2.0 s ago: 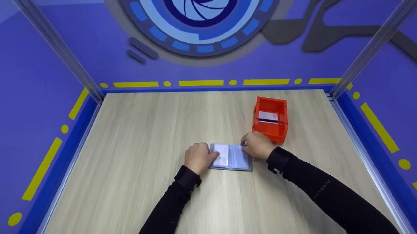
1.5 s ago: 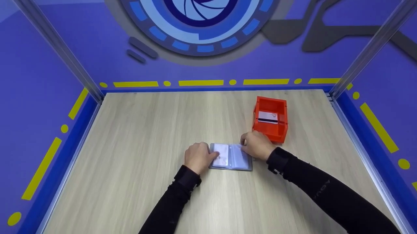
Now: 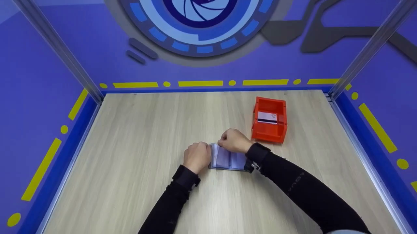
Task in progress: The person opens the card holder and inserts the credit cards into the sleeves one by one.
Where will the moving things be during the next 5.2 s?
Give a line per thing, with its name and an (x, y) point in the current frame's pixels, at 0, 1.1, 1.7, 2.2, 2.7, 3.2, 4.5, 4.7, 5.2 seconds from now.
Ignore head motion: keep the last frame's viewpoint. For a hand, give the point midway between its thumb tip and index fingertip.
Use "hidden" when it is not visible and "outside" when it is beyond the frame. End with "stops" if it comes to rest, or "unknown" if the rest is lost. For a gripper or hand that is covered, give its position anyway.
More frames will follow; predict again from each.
right hand: (224, 148) (222, 148) (256, 123) (263, 122) (264, 121) (265, 122) (265, 124) stops

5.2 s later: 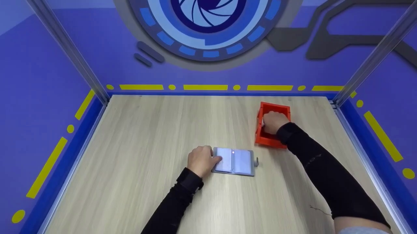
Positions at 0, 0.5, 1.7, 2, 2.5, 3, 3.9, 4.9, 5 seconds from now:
pale pink credit card: hidden hidden (271, 115) (267, 116) (252, 138) (241, 156) (241, 156) (238, 158) (236, 158)
right hand: (268, 130) (268, 131) (272, 117) (269, 116) (253, 134) (244, 153) (246, 154) (243, 156) (242, 156)

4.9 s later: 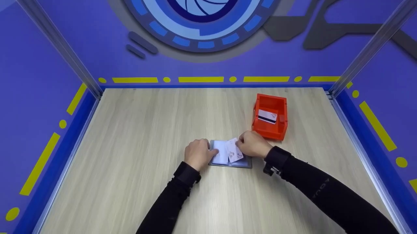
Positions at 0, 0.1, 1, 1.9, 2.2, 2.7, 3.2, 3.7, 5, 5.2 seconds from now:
pale pink credit card: (235, 150) (233, 151) (231, 150) (227, 150) (225, 151) (223, 152) stops
right hand: (240, 149) (239, 148) (238, 148) (236, 150) (234, 151) (234, 152) (231, 152) (230, 151) (244, 148) (244, 148)

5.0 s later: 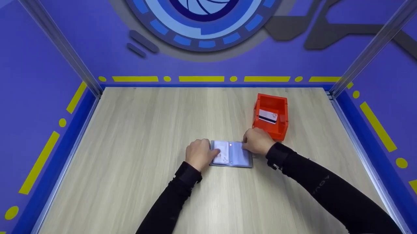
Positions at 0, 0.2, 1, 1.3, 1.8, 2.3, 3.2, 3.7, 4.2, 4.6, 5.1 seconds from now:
right hand: (244, 148) (244, 147) (240, 142) (233, 141) (224, 145) (222, 146) (248, 126) (269, 117) (266, 118) stops

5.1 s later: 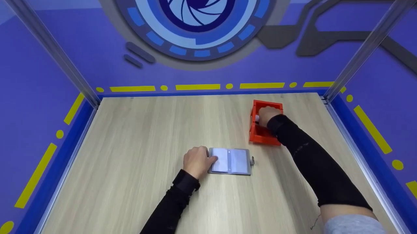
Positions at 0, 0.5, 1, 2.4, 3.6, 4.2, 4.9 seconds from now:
pale pink credit card: (263, 120) (263, 120) (263, 119) (250, 127) (237, 157) (233, 158) (228, 158)
right hand: (263, 125) (264, 126) (263, 121) (255, 126) (244, 157) (240, 157) (237, 158)

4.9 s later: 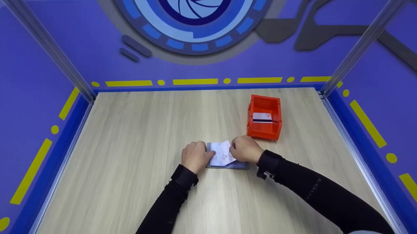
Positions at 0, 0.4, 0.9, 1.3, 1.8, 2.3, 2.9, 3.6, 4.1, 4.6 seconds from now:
right hand: (235, 152) (234, 152) (234, 154) (232, 155) (229, 155) (227, 154) (241, 147) (240, 149) (241, 148) (239, 145)

